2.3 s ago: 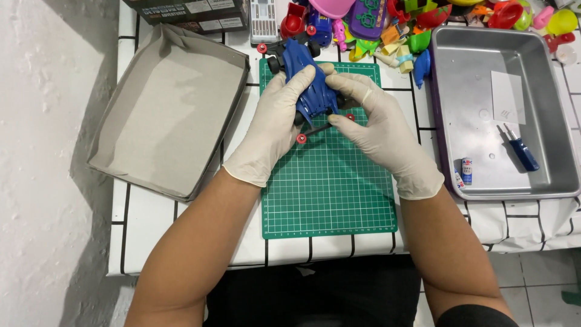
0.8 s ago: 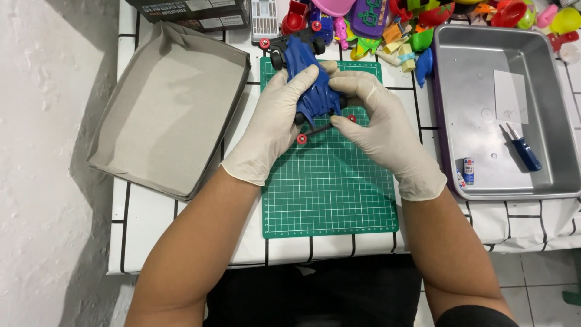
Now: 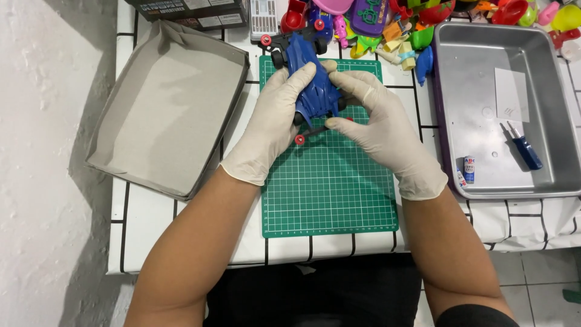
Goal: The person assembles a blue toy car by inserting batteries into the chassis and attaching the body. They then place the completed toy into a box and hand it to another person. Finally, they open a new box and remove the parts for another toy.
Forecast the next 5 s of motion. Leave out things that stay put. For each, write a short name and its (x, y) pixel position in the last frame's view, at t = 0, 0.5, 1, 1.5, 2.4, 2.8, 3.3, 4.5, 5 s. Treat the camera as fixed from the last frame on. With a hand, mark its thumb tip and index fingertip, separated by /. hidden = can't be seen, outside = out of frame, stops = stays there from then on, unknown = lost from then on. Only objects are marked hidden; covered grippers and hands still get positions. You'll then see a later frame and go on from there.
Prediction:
blue toy race car: (310, 80) (308, 81) (308, 81) (308, 81) (310, 81) (311, 82) (310, 82) (300, 74) (286, 61)
left hand: (317, 62)/(310, 66) (312, 62)/(308, 69) (317, 59)/(311, 67) (318, 61)/(312, 64) (319, 60)/(314, 63) (317, 62)/(314, 66) (323, 64)/(315, 66) (323, 58)/(309, 50) (306, 34)/(288, 35)
right hand: (324, 125)/(332, 73) (326, 121)/(331, 73) (326, 122)/(331, 73) (328, 122)/(332, 74) (323, 120)/(331, 77) (318, 112)/(331, 76) (316, 114)/(330, 78) (346, 80)/(350, 61) (312, 86)/(309, 75)

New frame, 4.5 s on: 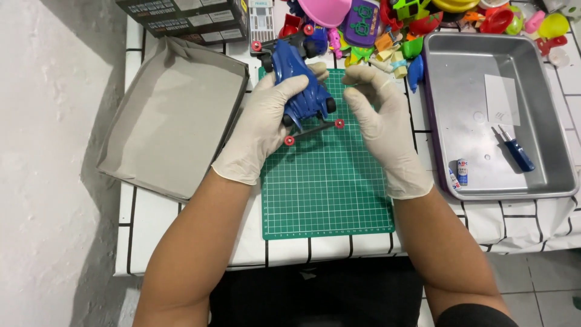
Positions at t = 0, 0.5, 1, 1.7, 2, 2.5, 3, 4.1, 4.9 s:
blue toy race car: (297, 84) (283, 72) (273, 69) (275, 77) (278, 82) (283, 86) (284, 85) (286, 84) (292, 83)
left hand: (318, 69)/(305, 61) (301, 47)/(285, 48) (292, 40)/(275, 45) (291, 49)/(280, 53) (295, 57)/(285, 57) (299, 58)/(285, 57) (299, 60)/(285, 61) (293, 60)/(292, 63) (303, 62)/(302, 62)
right hand: (340, 88)/(344, 71) (310, 95)/(307, 84) (304, 120)/(305, 112) (302, 110)/(302, 117) (295, 111)/(299, 116) (303, 111)/(310, 115) (304, 106)/(308, 103) (305, 99)/(301, 102) (310, 117)/(305, 106)

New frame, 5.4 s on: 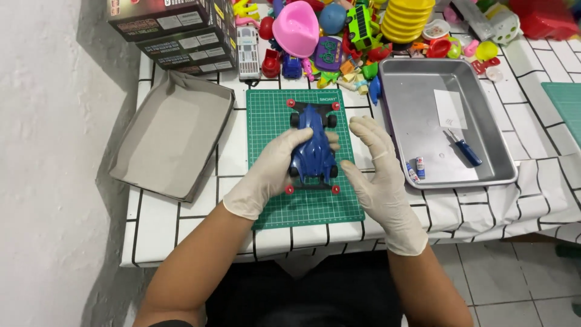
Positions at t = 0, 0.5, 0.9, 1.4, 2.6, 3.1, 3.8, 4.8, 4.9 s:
blue toy race car: (313, 145) (313, 218) (315, 215) (313, 187) (303, 168) (305, 173) (322, 162) (288, 139) (288, 143)
open gray cardboard box: (173, 136) (173, 136) (173, 136) (173, 136) (173, 136) (173, 136) (184, 138) (303, 153) (301, 153)
left hand: (314, 128)/(319, 129) (328, 206)/(326, 191) (320, 197)/(317, 183) (311, 167)/(313, 163) (293, 146)/(301, 143) (308, 153)/(309, 147) (146, 135)/(142, 125) (304, 186)/(279, 146) (295, 187)/(277, 148)
right hand: (339, 161)/(351, 123) (306, 215)/(311, 171) (309, 210)/(312, 168) (330, 190)/(336, 150) (347, 184)/(347, 164) (312, 185)/(308, 175) (330, 172)/(325, 170) (291, 149)/(300, 142) (290, 150)/(296, 147)

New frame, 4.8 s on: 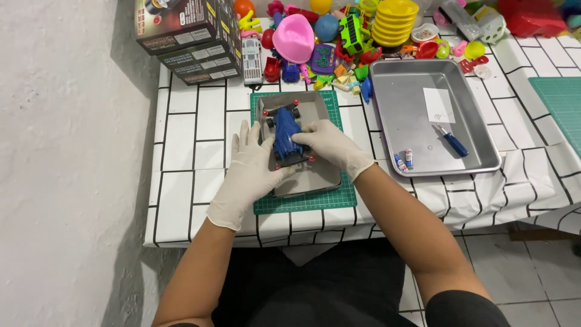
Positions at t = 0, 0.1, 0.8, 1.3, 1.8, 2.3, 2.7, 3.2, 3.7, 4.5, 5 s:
blue toy race car: (287, 134) (287, 137) (288, 139) (290, 140) (290, 140) (290, 140) (290, 140) (290, 140) (290, 140) (290, 140) (306, 116)
open gray cardboard box: (298, 144) (297, 144) (296, 141) (296, 141) (296, 141) (296, 141) (296, 141) (296, 141) (296, 141) (298, 142) (313, 126)
sticker sheet with white back: (439, 105) (439, 105) (439, 105) (439, 105) (439, 105) (440, 96) (439, 98) (445, 88) (377, 72) (313, 128) (334, 106)
left hand: (299, 171)/(277, 138) (292, 174)/(276, 140) (287, 168)/(275, 146) (293, 167)/(276, 143) (424, 105)/(431, 77) (432, 97)/(442, 73) (435, 102)/(442, 80) (442, 88)/(436, 66) (355, 72)/(353, 48) (278, 149)/(261, 131) (285, 116)/(279, 109)
right hand: (289, 141)/(298, 136) (288, 143)/(295, 141) (293, 144)/(301, 137) (348, 134)/(351, 117) (431, 120)/(449, 89) (429, 120)/(437, 98) (428, 121)/(437, 100) (443, 104)/(454, 80) (389, 84)/(395, 75) (326, 155)/(334, 141) (355, 134)/(355, 141)

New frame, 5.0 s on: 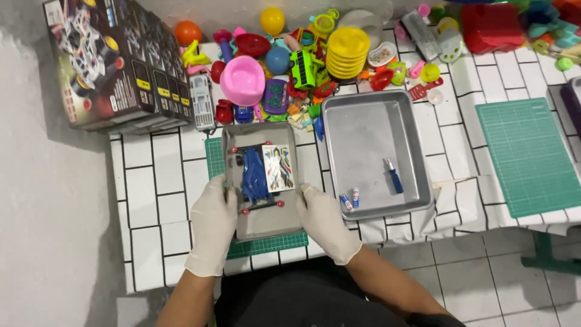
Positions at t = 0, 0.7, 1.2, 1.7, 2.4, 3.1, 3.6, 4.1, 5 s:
blue toy race car: (254, 175) (503, 236) outside outside outside outside outside outside outside
open gray cardboard box: (262, 182) (506, 250) outside outside outside outside outside outside outside
sticker sheet with white back: (279, 168) (547, 265) outside outside outside outside outside outside outside
left hand: (230, 189)/(225, 178) (491, 228)/(496, 209) outside outside outside outside outside outside outside
right hand: (298, 197)/(300, 198) (524, 311)/(527, 299) outside outside outside outside outside outside outside

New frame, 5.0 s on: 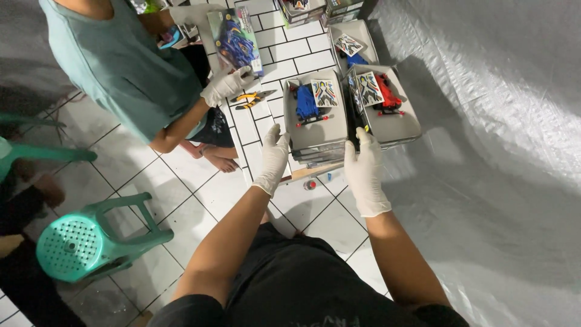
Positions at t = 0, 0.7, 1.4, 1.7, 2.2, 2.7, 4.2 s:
left hand: (287, 133)/(276, 125) (307, 139)/(296, 131) (312, 137)/(292, 133) (305, 136)/(287, 136) (298, 171)/(276, 159) (257, 273)/(233, 259) outside
right hand: (349, 143)/(359, 129) (346, 140)/(355, 133) (345, 163)/(364, 148) (342, 169)/(361, 153) (329, 186)/(340, 164) (278, 265)/(271, 239) outside

